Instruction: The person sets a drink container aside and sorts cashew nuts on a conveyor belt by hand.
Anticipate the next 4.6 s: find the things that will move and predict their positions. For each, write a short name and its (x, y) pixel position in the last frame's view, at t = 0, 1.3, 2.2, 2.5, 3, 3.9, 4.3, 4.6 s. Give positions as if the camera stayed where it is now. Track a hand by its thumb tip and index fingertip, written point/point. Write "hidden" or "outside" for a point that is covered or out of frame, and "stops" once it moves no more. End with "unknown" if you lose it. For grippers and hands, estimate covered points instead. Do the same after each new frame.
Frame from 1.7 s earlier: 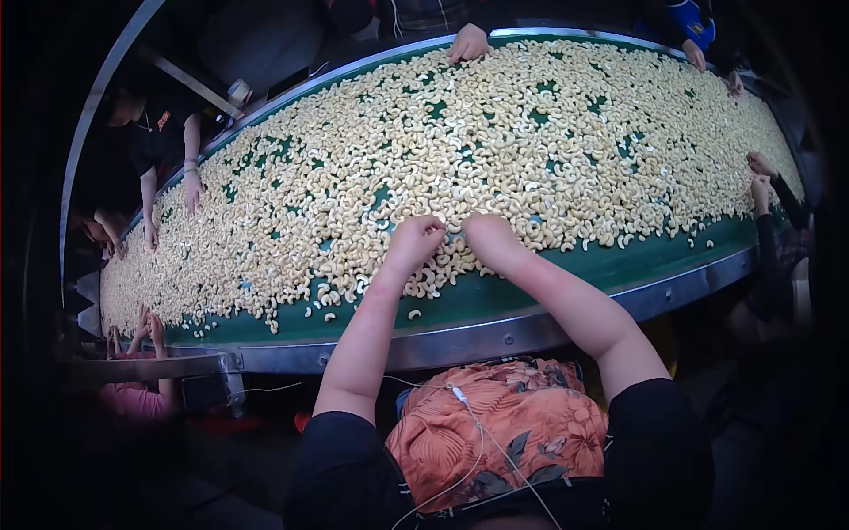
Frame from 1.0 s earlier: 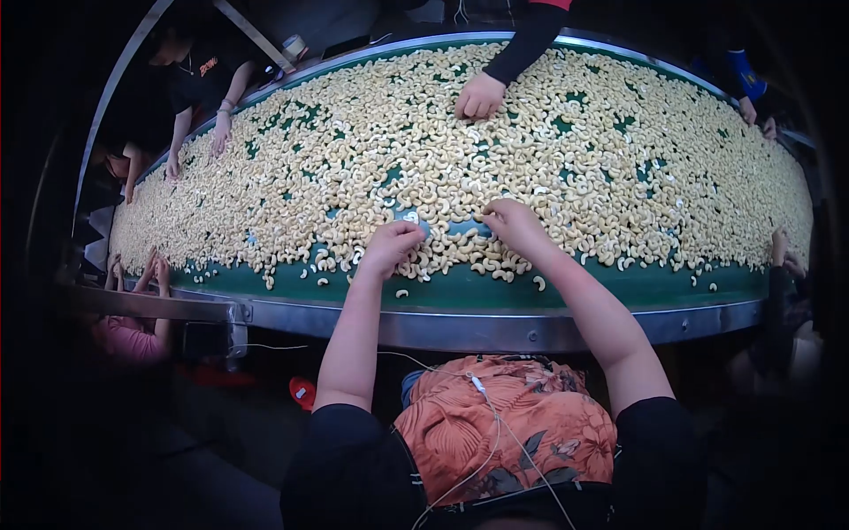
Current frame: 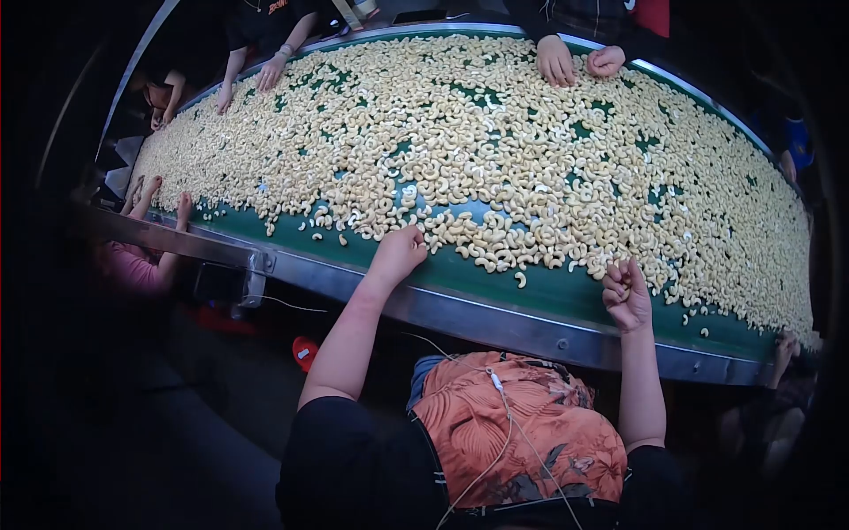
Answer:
handful of cashew nuts: (624, 277) hidden hidden (701, 274) (697, 298) (745, 414) hidden hidden
left hand: (427, 247)/(422, 246) (480, 165)/(487, 175) (607, 180)/(602, 185) (614, 202)/(608, 197) (723, 267)/(718, 271) (737, 240)/(735, 238) (744, 256)/(742, 254) (752, 251)/(750, 251)
right hand: (634, 260)/(624, 270) (653, 236)/(651, 236) (649, 252)/(649, 252) (702, 254)/(696, 253) (707, 265)/(696, 267) (752, 402)/(747, 405) (771, 372)/(768, 373) (760, 297)/(767, 279)

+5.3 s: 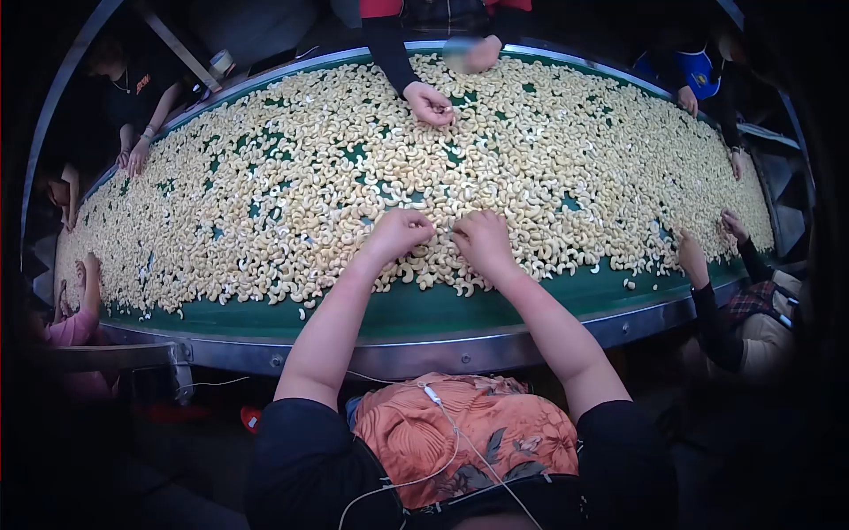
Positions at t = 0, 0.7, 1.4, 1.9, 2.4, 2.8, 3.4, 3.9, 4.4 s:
handful of cashew nuts: hidden hidden hidden hidden hidden hidden hidden (675, 270) (692, 261)
left hand: (431, 234)/(429, 235) (474, 225)/(471, 220) (487, 204)/(484, 204) (475, 181)/(467, 179) (603, 201)/(599, 199) (604, 212)/(600, 211) (612, 227)/(602, 222) (635, 194)/(629, 195) (663, 192)/(660, 194)
right hand: (457, 239)/(460, 233) (510, 252)/(509, 238) (526, 222)/(520, 216) (537, 235)/(535, 239) (615, 257)/(610, 257) (624, 219)/(623, 217) (631, 254)/(631, 253) (675, 253)/(672, 264) (656, 227)/(656, 228)

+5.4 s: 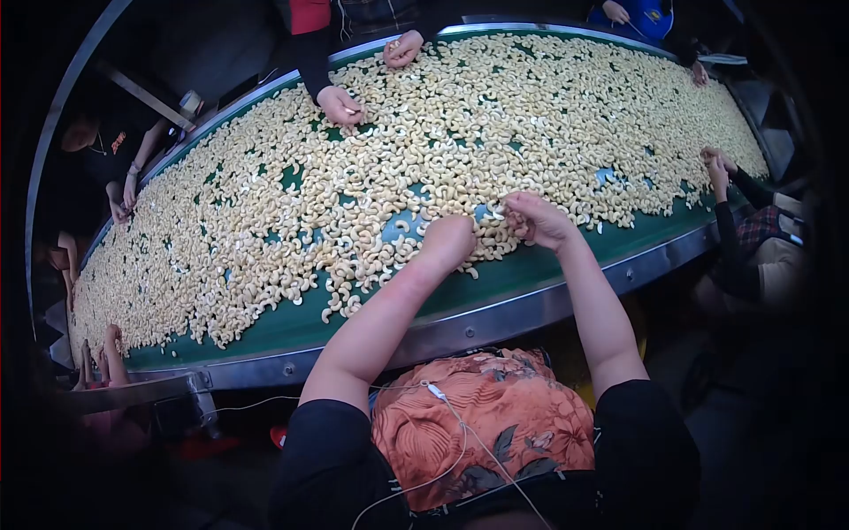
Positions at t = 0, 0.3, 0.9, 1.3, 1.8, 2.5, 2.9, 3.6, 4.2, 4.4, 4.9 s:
handful of cashew nuts: (517, 223) hidden hidden hidden (557, 232) (700, 297) hidden hidden hidden hidden hidden
left hand: (468, 236)/(465, 237) (442, 220)/(444, 222) (469, 241)/(467, 238) (470, 233)/(467, 233) (549, 191)/(552, 197) (625, 197)/(623, 206) (694, 225)/(695, 205) (729, 243)/(736, 207) (751, 234)/(742, 210) (759, 216)/(745, 221) (748, 202)/(743, 221)
right hand: (500, 207)/(500, 214) (470, 263)/(474, 257) (492, 270)/(488, 266) (493, 269)/(492, 266) (564, 206)/(555, 213) (701, 292)/(694, 293) (679, 227)/(668, 211) (697, 262)/(676, 239) (731, 264)/(707, 254) (735, 265)/(713, 261) (745, 236)/(731, 256)

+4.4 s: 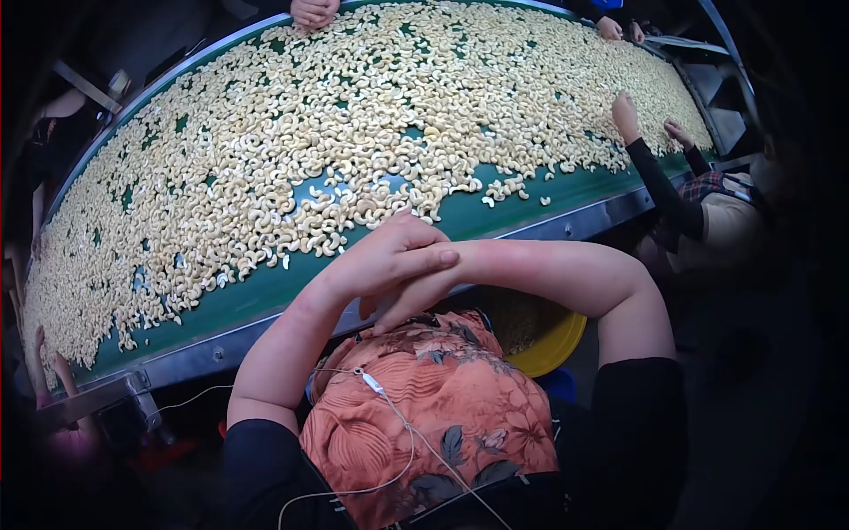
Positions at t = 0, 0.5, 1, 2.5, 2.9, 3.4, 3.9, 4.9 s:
handful of cashew nuts: hidden hidden hidden hidden hidden hidden (613, 157) (635, 123)
left hand: (454, 260)/(442, 262) (486, 220)/(487, 248) (456, 195)/(450, 165) (535, 133)/(532, 130) (513, 117)/(510, 118) (521, 123)/(514, 121) (517, 83)/(511, 81) (611, 109)/(609, 106)
right hand: (383, 337)/(370, 318) (398, 297)/(391, 319) (491, 186)/(486, 162) (570, 141)/(567, 143) (572, 134)/(571, 133) (548, 130)/(545, 130) (610, 142)/(607, 143) (631, 115)/(629, 116)

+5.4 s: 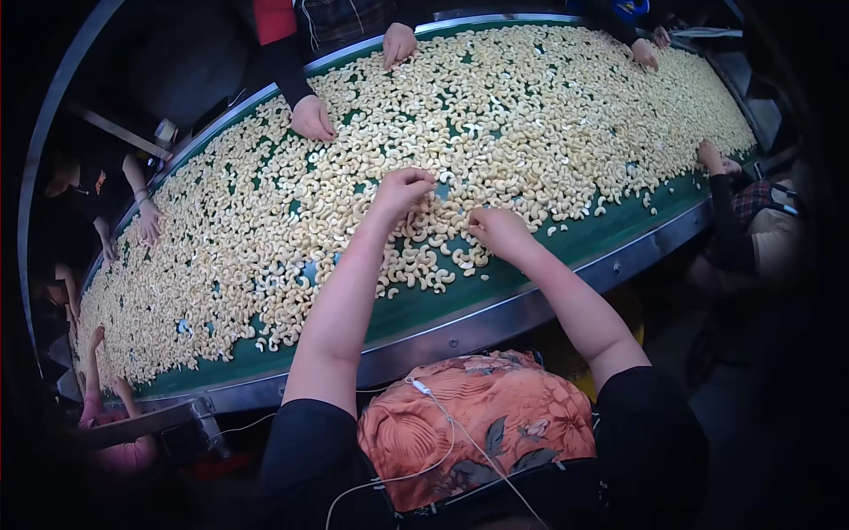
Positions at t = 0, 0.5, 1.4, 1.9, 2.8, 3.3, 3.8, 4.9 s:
handful of cashew nuts: hidden hidden (579, 227) hidden hidden (625, 162) hidden (666, 144)
left hand: (428, 187)/(430, 187) (439, 238)/(436, 239) (528, 219)/(522, 215) (526, 230)/(519, 228) (567, 141)/(562, 141) (575, 149)/(566, 148) (574, 128)/(572, 131) (620, 130)/(613, 130)
right hand: (473, 229)/(478, 223) (479, 238)/(489, 243) (575, 199)/(576, 214) (537, 181)/(537, 179) (600, 152)/(597, 159) (614, 138)/(613, 146) (596, 146)/(594, 147) (660, 126)/(659, 134)

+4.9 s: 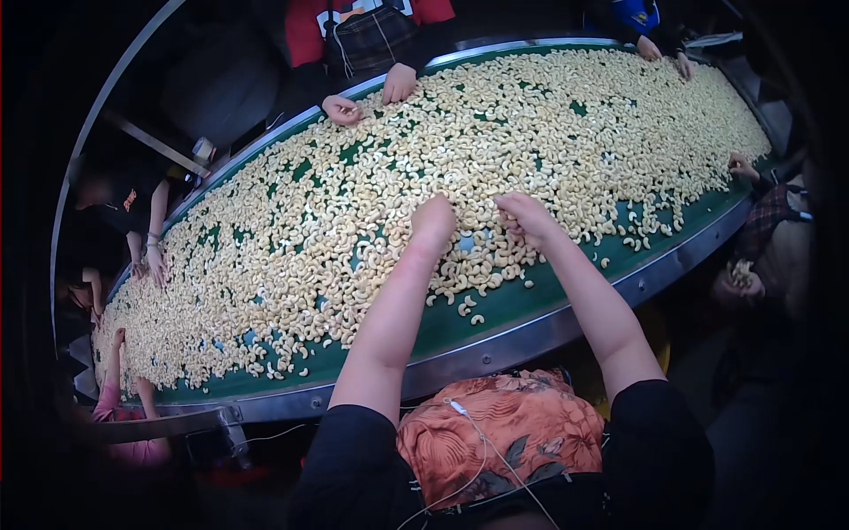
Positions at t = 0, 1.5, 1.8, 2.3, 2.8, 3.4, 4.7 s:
handful of cashew nuts: (512, 223) hidden hidden hidden (662, 210) (682, 208) hidden
left hand: (448, 214)/(442, 215) (509, 123)/(516, 129) (530, 151)/(537, 165) (548, 149)/(546, 151) (537, 129)/(536, 132) (554, 128)/(552, 130) (670, 178)/(665, 182)
right hand: (498, 200)/(501, 211) (592, 181)/(589, 180) (599, 185)/(596, 183) (594, 179)/(593, 181) (660, 196)/(658, 200) (679, 190)/(676, 198) (684, 212)/(681, 209)

